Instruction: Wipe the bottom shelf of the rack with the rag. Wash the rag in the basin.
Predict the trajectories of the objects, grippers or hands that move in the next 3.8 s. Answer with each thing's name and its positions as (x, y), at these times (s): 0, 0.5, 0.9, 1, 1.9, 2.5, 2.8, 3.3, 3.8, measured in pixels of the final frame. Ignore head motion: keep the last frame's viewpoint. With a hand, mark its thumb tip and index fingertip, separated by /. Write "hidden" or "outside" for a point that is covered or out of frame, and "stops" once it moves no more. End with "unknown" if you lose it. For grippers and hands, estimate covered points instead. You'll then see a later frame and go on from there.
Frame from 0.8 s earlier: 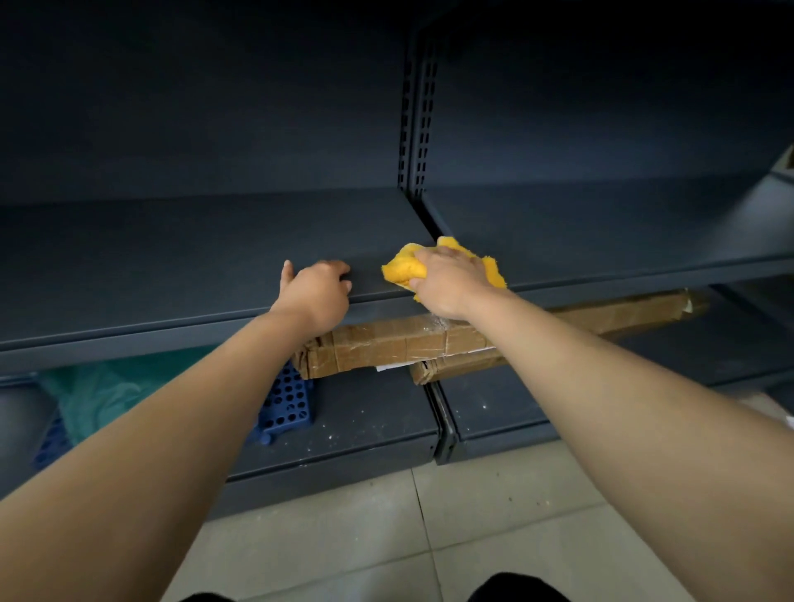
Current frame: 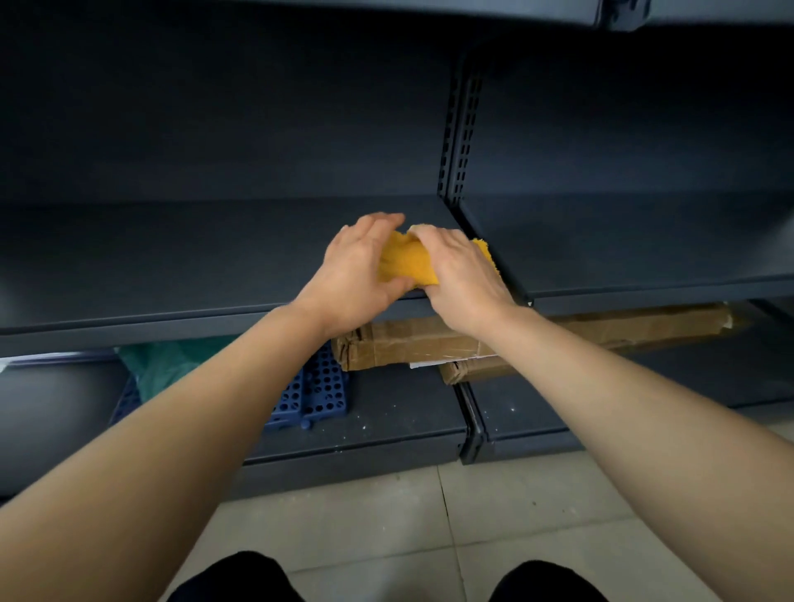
yellow rag: (414, 258) (444, 224) (499, 18) outside hidden hidden hidden hidden hidden
left hand: (413, 274)/(399, 207) (410, 233)/(424, 194) outside/(436, 44) outside unknown
right hand: (431, 279)/(412, 226) (449, 245)/(433, 183) (507, 47)/outside outside unknown

